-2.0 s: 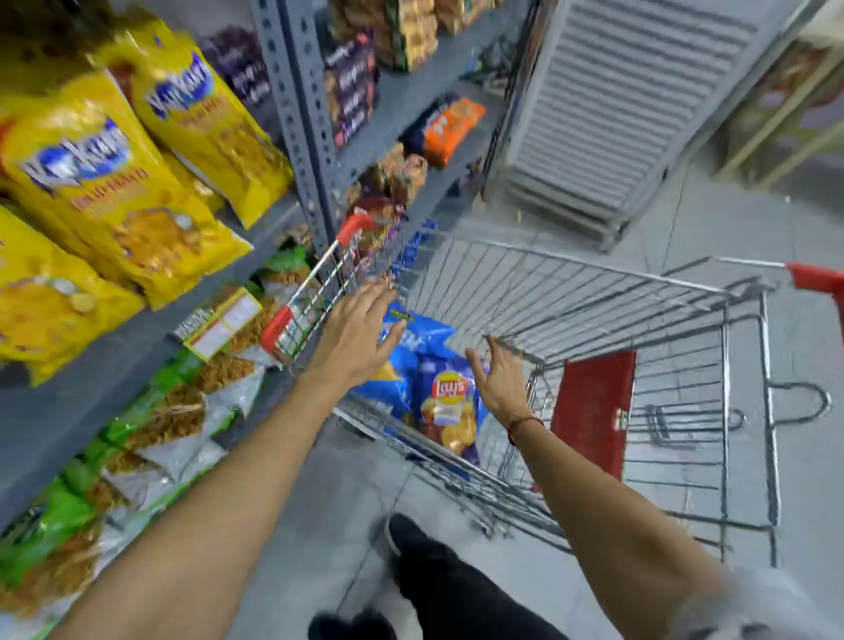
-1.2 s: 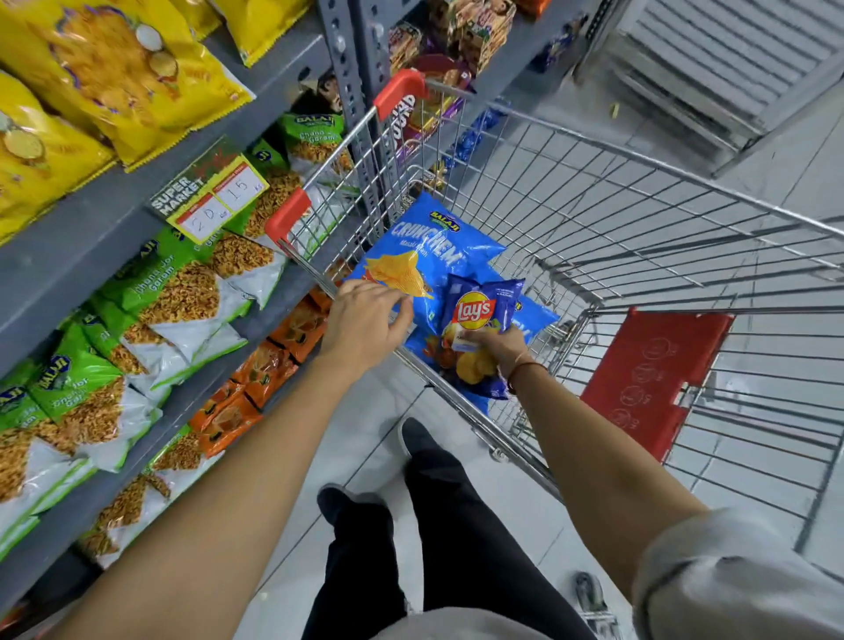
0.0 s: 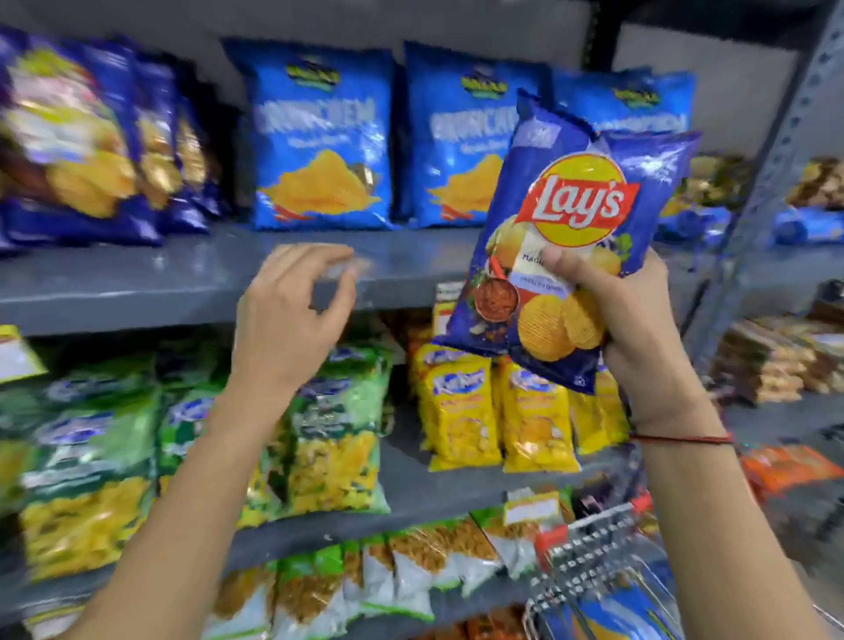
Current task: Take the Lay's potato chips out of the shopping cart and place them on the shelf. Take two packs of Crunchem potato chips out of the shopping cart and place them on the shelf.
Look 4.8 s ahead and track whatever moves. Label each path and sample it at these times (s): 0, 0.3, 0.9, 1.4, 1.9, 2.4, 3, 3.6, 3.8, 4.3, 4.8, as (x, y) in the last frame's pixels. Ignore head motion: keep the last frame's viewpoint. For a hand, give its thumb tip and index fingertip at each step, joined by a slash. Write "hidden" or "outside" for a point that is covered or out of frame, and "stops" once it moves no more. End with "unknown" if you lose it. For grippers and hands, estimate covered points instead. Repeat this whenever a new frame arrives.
dark blue Lay's chips bag: (561, 244) (329, 155) (133, 165) (144, 171) stops
blue Crunchem chips bag: outside outside outside outside outside outside outside outside outside (812, 572) (733, 251)
left hand: (344, 270)/(342, 258) (102, 268)/(95, 259) (62, 292)/(78, 298) (158, 274)/(163, 275) (563, 389)/(560, 382) outside outside outside outside (804, 582)/(737, 519) (690, 294)/(641, 230)
right hand: (538, 260)/(562, 222) (299, 172)/(327, 138) (79, 169)/(150, 147) (273, 201)/(292, 192) (669, 424)/(672, 425) outside outside outside outside (825, 586)/(843, 583) (752, 270)/(771, 257)

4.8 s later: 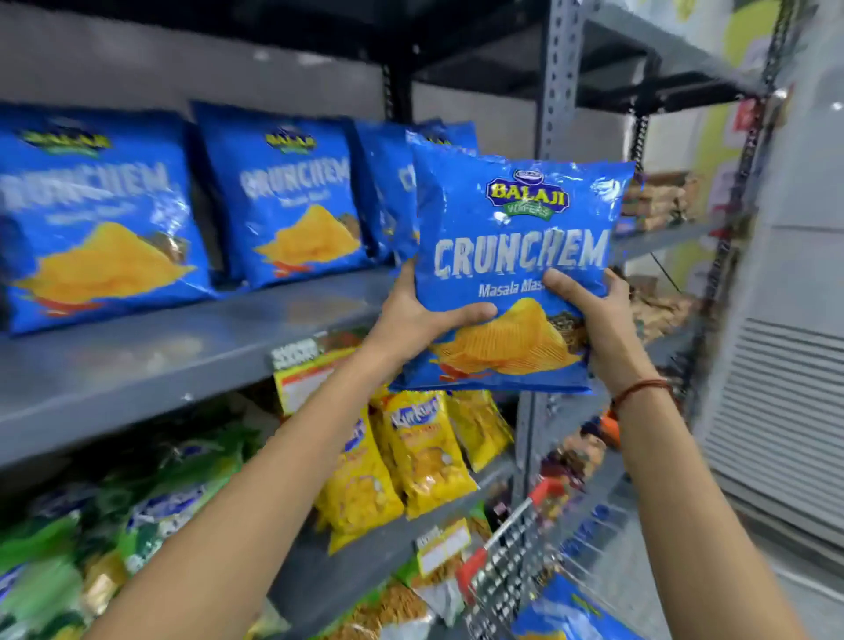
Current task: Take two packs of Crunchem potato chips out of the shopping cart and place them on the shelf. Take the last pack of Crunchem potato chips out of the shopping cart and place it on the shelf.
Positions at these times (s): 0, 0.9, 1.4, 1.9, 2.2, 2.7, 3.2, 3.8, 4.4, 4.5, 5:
blue Crunchem chips bag: (512, 271) (320, 215) (312, 211) stops
blue Crunchem chips bag: (567, 620) (567, 620) (567, 620) (567, 620) (567, 620) outside outside (632, 526) (510, 315) (474, 266) (135, 196)
left hand: (494, 313)/(448, 261) (320, 236)/(270, 221) (432, 235)/(401, 197) (587, 517)/(574, 492) (585, 632)/(565, 609) outside outside (628, 551)/(590, 526) (496, 369)/(443, 321) (456, 331)/(403, 278) (134, 280)/(68, 220)
right hand: (536, 281)/(546, 267) (356, 204)/(390, 196) (484, 238)/(486, 239) (642, 499)/(646, 507) outside outside outside (647, 544)/(652, 541) (532, 327)/(538, 302) (509, 275)/(515, 254) (198, 195)/(207, 176)

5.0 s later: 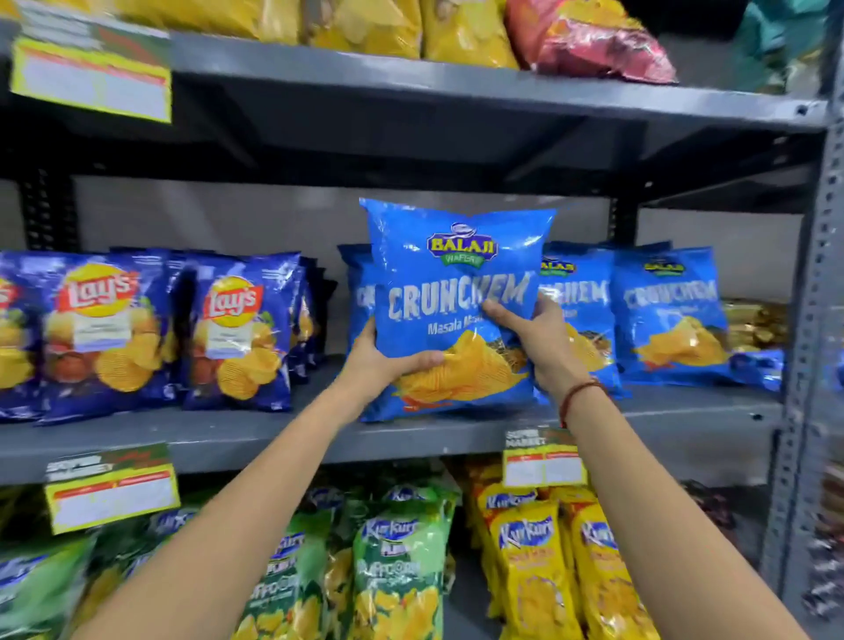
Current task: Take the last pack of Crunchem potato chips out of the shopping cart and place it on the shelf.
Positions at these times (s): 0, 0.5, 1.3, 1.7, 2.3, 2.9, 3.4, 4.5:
blue Crunchem chips bag: (452, 310) (415, 318) (411, 327) (411, 327) (411, 327) (411, 327) (409, 332) (424, 319)
left hand: (437, 360)/(408, 318) (402, 351)/(382, 321) (300, 350)/(287, 333) (200, 405)/(163, 384) (192, 413)/(176, 437) (300, 335)/(296, 325) (375, 300)/(351, 314) (432, 293)/(409, 272)
right hand: (482, 309)/(489, 297) (438, 311)/(449, 303) (361, 301)/(394, 276) (235, 384)/(284, 341) (233, 391)/(270, 356) (428, 289)/(448, 286) (453, 292)/(470, 310) (509, 269)/(530, 257)

